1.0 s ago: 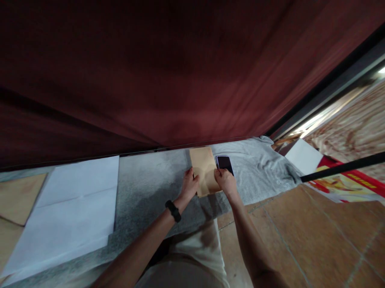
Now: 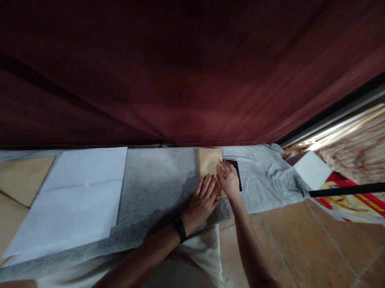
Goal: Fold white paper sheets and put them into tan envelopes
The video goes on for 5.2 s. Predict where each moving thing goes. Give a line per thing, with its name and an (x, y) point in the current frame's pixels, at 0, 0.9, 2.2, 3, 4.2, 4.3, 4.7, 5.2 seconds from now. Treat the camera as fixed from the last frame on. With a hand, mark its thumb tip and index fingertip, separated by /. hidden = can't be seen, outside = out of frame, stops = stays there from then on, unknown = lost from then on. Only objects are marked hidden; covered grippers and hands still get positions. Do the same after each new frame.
white paper sheet: (82, 192) (82, 192) (99, 202) (151, 189) (158, 186) stops
left hand: (219, 202)/(219, 185) (218, 206)/(218, 187) (131, 220)/(138, 207) (184, 220)/(175, 201) (153, 182)/(152, 168) (152, 179)/(149, 166) (168, 166)/(165, 155) (151, 175)/(148, 163)
right hand: (222, 169)/(220, 162) (214, 168)/(214, 160) (169, 199)/(166, 190) (182, 188)/(184, 179) (166, 181)/(167, 169) (167, 182)/(169, 169) (168, 181)/(169, 169) (165, 174)/(167, 164)

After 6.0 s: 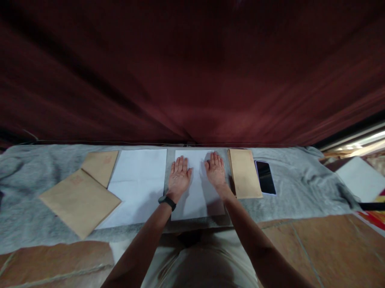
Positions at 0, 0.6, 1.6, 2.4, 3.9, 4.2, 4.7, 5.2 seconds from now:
left hand: (191, 170)/(186, 159) (191, 171)/(187, 161) (192, 219)/(194, 202) (179, 223)/(189, 214) (180, 204)/(180, 202) (178, 204)/(177, 204) (179, 201)/(178, 203) (177, 201)/(175, 195)
right hand: (206, 164)/(210, 155) (203, 186)/(206, 174) (209, 206)/(207, 192) (222, 216)/(211, 205) (215, 159)/(217, 147) (200, 184)/(197, 172) (198, 184)/(196, 173) (196, 185)/(194, 174)

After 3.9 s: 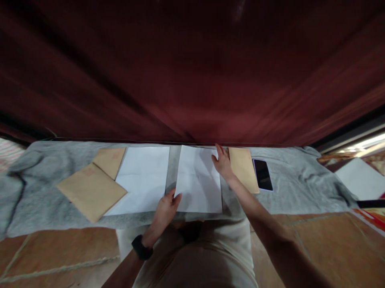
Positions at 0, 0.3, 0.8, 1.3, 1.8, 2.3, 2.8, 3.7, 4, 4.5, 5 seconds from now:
left hand: (181, 195)/(180, 195) (178, 195)/(178, 196) (180, 193)/(179, 195) (178, 193)/(176, 189) (193, 182)/(193, 173) (191, 166)/(189, 157) (191, 159)/(188, 151) (189, 183)/(187, 171) (195, 196)/(193, 182) (190, 212)/(189, 195) (187, 208)/(195, 198)
right hand: (214, 155)/(216, 144) (200, 179)/(197, 168) (197, 179)/(196, 169) (196, 180)/(194, 170) (194, 182)/(192, 171) (198, 177)/(194, 169) (197, 158)/(197, 151) (198, 186)/(198, 174) (204, 188)/(205, 177) (204, 188)/(205, 177) (206, 202)/(203, 189)

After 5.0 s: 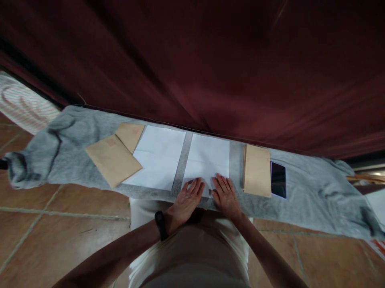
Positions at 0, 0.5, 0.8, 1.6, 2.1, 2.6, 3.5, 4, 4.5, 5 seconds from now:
white paper sheet: (208, 165) (207, 171) (207, 167) (209, 161) (208, 158) (208, 157) (208, 154) stops
left hand: (195, 194)/(204, 186) (191, 198)/(199, 196) (184, 189)/(189, 189) (192, 172)/(192, 171) (192, 161)/(188, 167) (191, 156)/(188, 159) (193, 147)/(189, 149) (193, 145)/(188, 146) (193, 145)/(188, 145) (194, 146)/(190, 143)
right hand: (214, 192)/(213, 179) (222, 201)/(216, 192) (225, 195)/(222, 188) (229, 174)/(226, 179) (227, 165)/(227, 168) (227, 163)/(228, 163) (227, 152)/(229, 154) (227, 150)/(230, 152) (227, 150)/(231, 148) (210, 157)/(213, 149)

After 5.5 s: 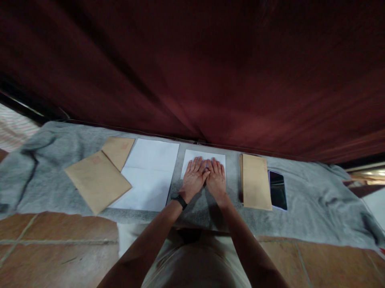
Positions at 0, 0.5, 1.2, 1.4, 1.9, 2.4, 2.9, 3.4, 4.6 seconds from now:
left hand: (207, 172)/(206, 162) (203, 172)/(202, 161) (208, 170)/(210, 161) (207, 170)/(209, 160) (199, 164)/(198, 154) (199, 165)/(198, 155) (199, 165)/(198, 155) (199, 165)/(198, 155) (204, 165)/(212, 159)
right hand: (209, 172)/(208, 162) (217, 171)/(220, 162) (211, 167)/(210, 158) (210, 168)/(211, 158) (209, 166)/(210, 156) (205, 165)/(204, 156) (211, 161)/(213, 153) (205, 184)/(203, 173) (206, 190)/(201, 180)

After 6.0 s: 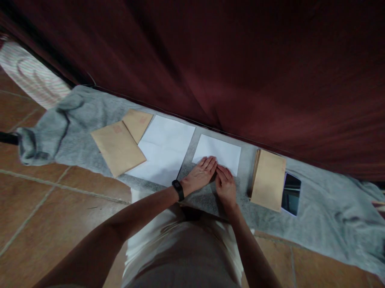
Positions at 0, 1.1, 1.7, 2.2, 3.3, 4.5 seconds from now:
left hand: (212, 172)/(217, 164) (214, 178)/(215, 171) (215, 177)/(218, 167) (215, 177)/(218, 167) (214, 176)/(216, 165) (203, 146)/(202, 136)
right hand: (219, 177)/(213, 167) (211, 157)/(207, 151) (217, 150)/(215, 142) (221, 157)/(221, 147) (225, 165)/(228, 155) (237, 160)/(241, 152)

